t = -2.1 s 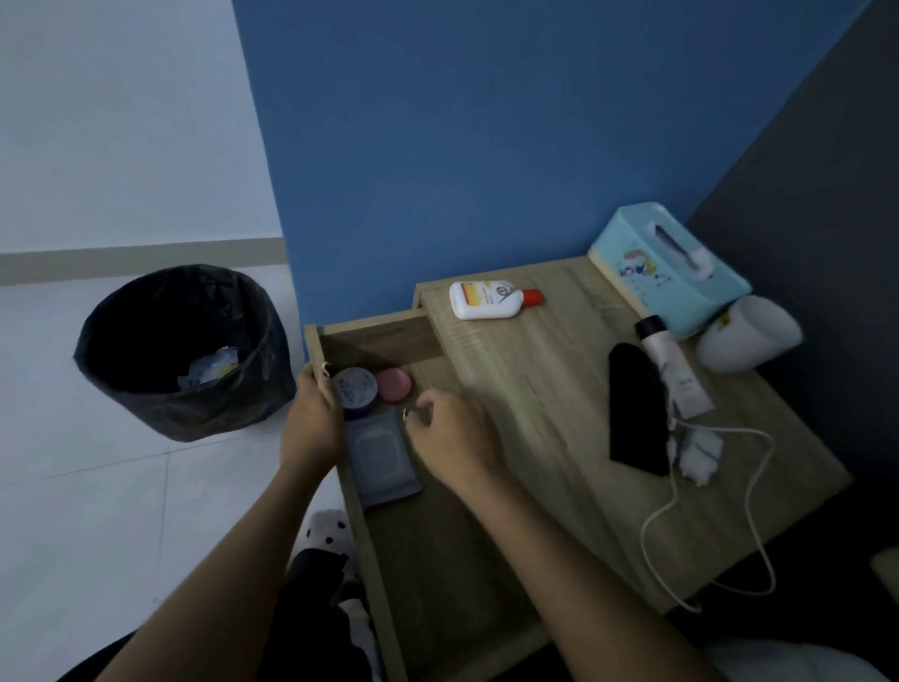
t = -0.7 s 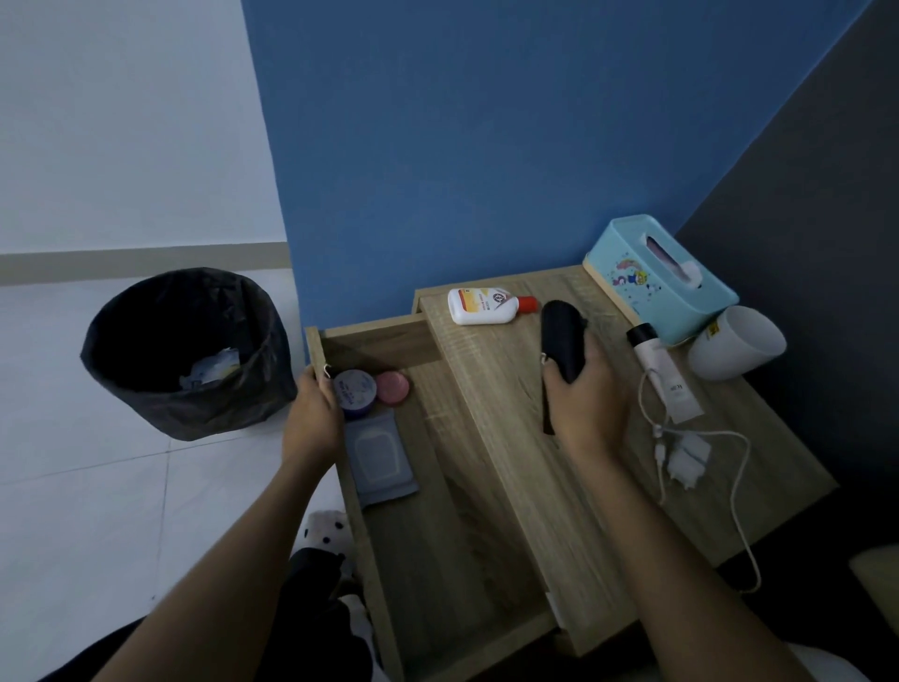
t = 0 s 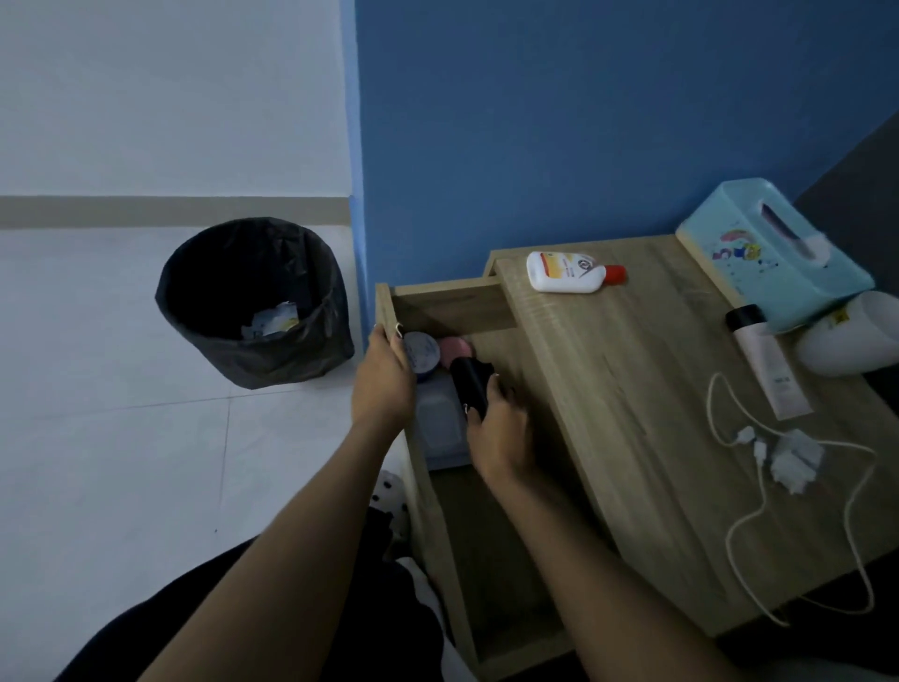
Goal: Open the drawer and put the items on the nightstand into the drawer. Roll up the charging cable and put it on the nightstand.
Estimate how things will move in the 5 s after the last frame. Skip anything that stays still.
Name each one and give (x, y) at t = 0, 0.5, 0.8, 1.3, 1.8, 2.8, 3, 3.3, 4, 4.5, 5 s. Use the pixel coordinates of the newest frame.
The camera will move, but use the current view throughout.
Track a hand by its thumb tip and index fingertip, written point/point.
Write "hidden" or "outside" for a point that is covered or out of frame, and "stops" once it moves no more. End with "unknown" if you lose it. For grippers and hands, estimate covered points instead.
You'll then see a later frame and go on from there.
black pouch: (478, 394) (479, 401) (474, 388) (500, 419) (500, 419) hidden hidden hidden hidden hidden hidden
wooden drawer: (471, 485) (457, 490) (464, 484) (510, 484) (534, 484) (610, 450) (609, 450) (615, 457) (652, 418) stops
white charging cable: (764, 492) (764, 492) (764, 492) (764, 492) (764, 492) (764, 492) (764, 492) (764, 492) (764, 492) (772, 493) outside
left hand: (396, 332)/(389, 330) (394, 332)/(388, 329) (396, 332)/(390, 329) (396, 332)/(388, 327) (416, 329)/(411, 334) (525, 299)/(509, 311) (528, 301)/(505, 308) (532, 303)/(505, 305) (575, 304)/(548, 287) (704, 348)/(690, 316) outside
right hand: (472, 407)/(498, 369) (472, 421)/(500, 382) (469, 396)/(490, 368) (573, 374)/(581, 349) (577, 378)/(583, 348) (577, 377)/(583, 347) (578, 377)/(583, 349) (578, 382)/(582, 353) (730, 373)/(740, 346) (867, 461)/(852, 457) outside

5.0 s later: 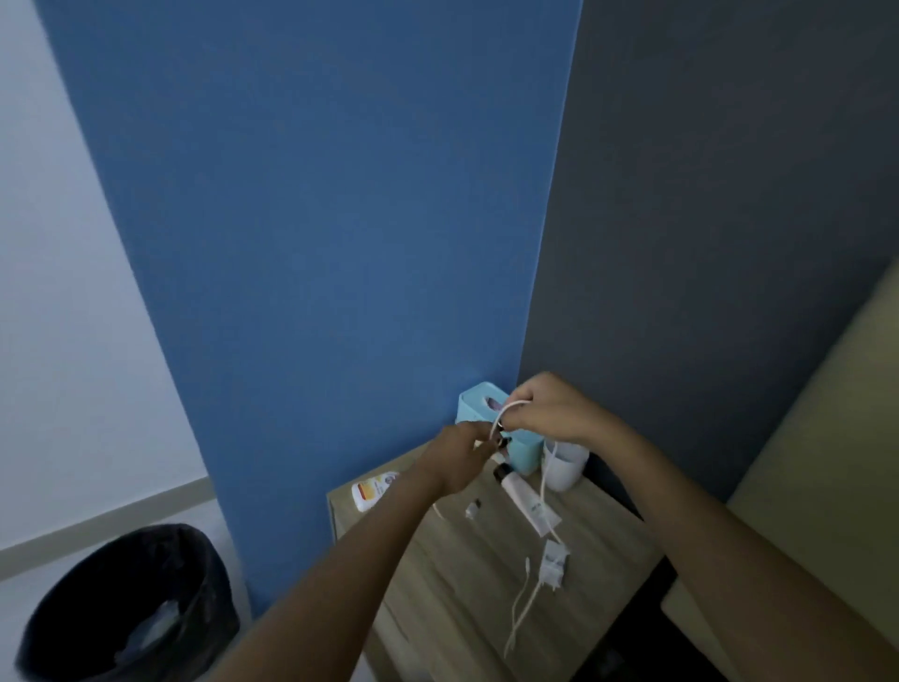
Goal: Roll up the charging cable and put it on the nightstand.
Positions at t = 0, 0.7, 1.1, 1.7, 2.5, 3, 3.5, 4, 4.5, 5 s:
white charging cable: (542, 485) (446, 352) (454, 479) (479, 420) (470, 324) (342, 436) (389, 245) (371, 228) (285, 286) (362, 243)
left hand: (496, 440)/(500, 444) (328, 308)/(332, 330) (358, 244)/(394, 248) (387, 304)/(398, 326) (355, 236)/(359, 254) (316, 196)/(337, 217) (291, 253)/(305, 295) (354, 147)/(374, 150) (253, 226)/(242, 261) (300, 246)/(279, 292)
right hand: (502, 425)/(510, 429) (483, 358)/(470, 375) (395, 395)/(383, 420) (407, 320)/(399, 350) (410, 207)/(402, 225) (310, 322)/(291, 339) (433, 234)/(413, 239) (356, 275)/(352, 312) (336, 284)/(306, 308) (447, 209)/(420, 215)

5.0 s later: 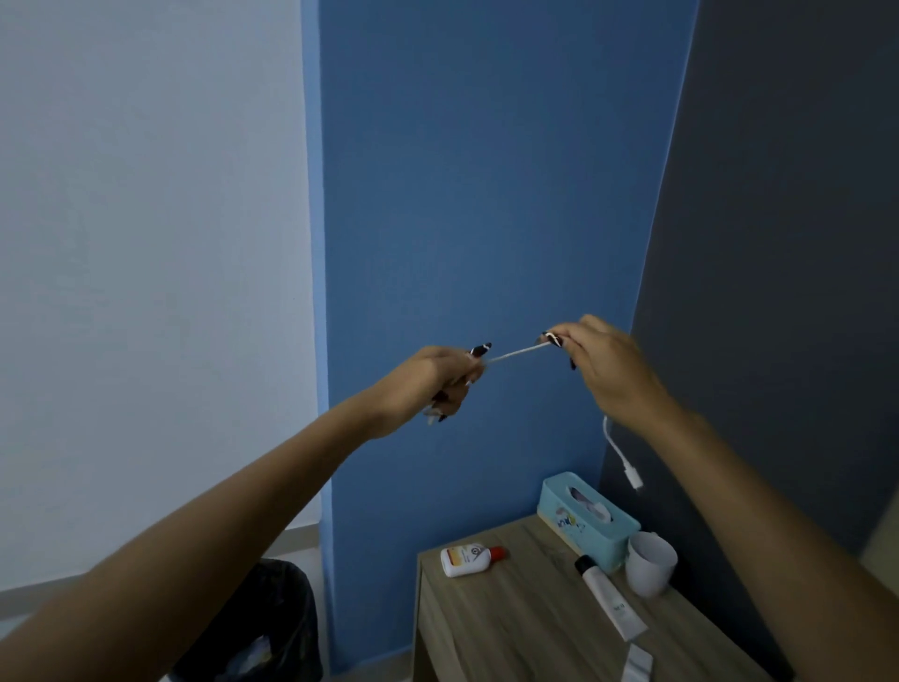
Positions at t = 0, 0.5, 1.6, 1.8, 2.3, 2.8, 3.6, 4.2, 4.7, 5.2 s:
white charging cable: (508, 354) (485, 339) (495, 391) (484, 389) (497, 396) (489, 380) (489, 373) (472, 379) (480, 429) (522, 438)
left hand: (476, 355)/(465, 383) (475, 294)/(494, 307) (490, 360)/(479, 386) (476, 357)/(461, 382) (490, 362)/(472, 384) (479, 341)/(468, 371) (481, 330)/(476, 367) (458, 329)/(455, 373) (476, 364)/(492, 399) (503, 387)/(518, 420)
right hand: (564, 335)/(543, 336) (456, 397)/(456, 399) (522, 353)/(509, 362) (521, 359)/(505, 371) (526, 372)/(512, 373) (515, 398)/(485, 385) (484, 387)/(494, 346) (521, 384)/(508, 403) (468, 457)/(487, 369) (505, 466)/(523, 383)

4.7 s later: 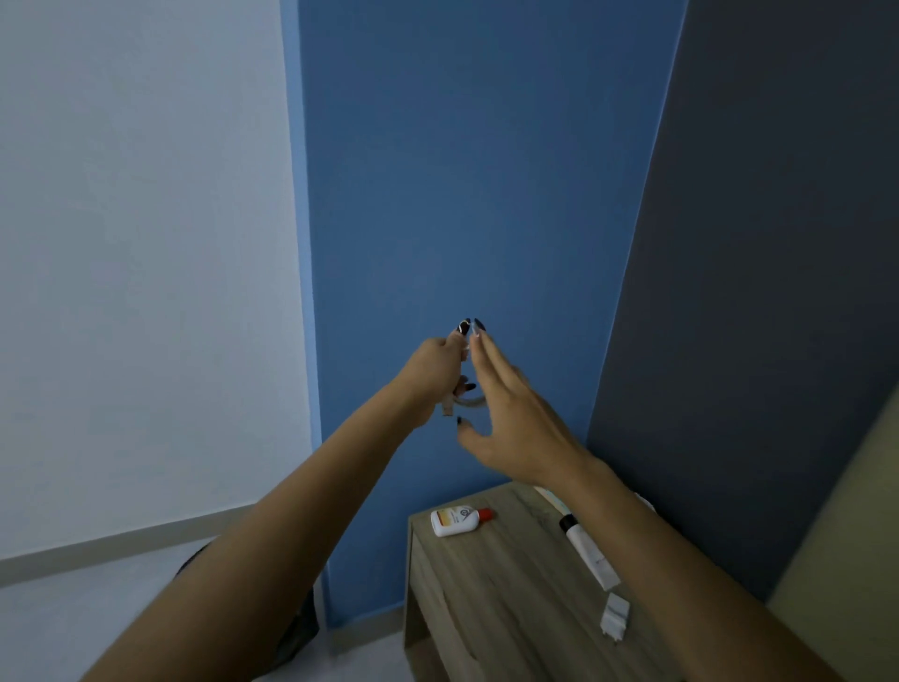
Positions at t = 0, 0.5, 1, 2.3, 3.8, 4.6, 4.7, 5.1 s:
white charging cable: (466, 387) (508, 394) (522, 425) (686, 599) (692, 603) stops
white charger plug: (615, 616) (615, 616) (615, 616) (615, 616) (652, 561) stops
left hand: (463, 325)/(479, 360) (490, 347)/(505, 378) (487, 385)/(495, 399) (562, 560)/(553, 543) (558, 556)/(547, 527) (548, 545)/(539, 520) (529, 530)/(521, 505) (471, 529)/(454, 496)
right hand: (455, 415)/(474, 328) (491, 423)/(510, 343) (511, 437)/(533, 401) (667, 596)/(715, 601) (639, 557)/(670, 564) (618, 537)/(629, 545) (600, 525)/(609, 534) (572, 554)/(594, 542)

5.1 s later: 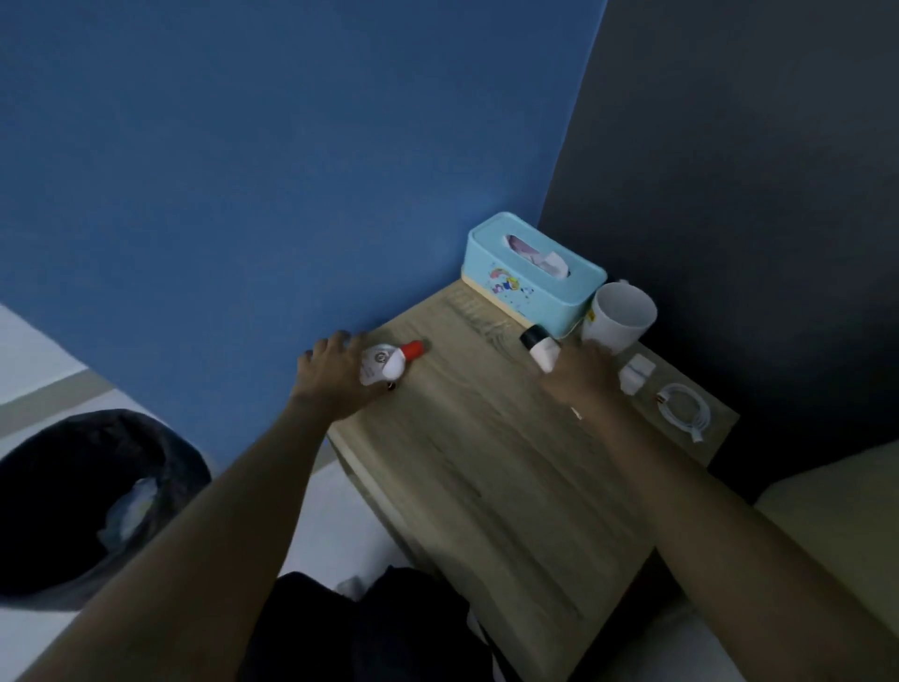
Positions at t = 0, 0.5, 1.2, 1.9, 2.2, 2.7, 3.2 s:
white bottle with red cap: (377, 364) (394, 344) (401, 352) (439, 302) (449, 291) (449, 291) (440, 279)
pale pink tube with black cap: (549, 361) (539, 359) (506, 341) (503, 309) (503, 299) (504, 297) (495, 294)
left hand: (394, 380)/(361, 333) (412, 365)/(377, 333) (427, 368)/(382, 332) (458, 324)/(423, 293) (466, 318)/(431, 283) (468, 317)/(428, 283) (400, 323)/(387, 304)
right hand: (540, 381)/(566, 356) (540, 368)/(556, 346) (511, 346)/(514, 317) (484, 339)/(497, 330) (487, 331)/(499, 322) (487, 328)/(499, 320) (481, 327)/(488, 345)

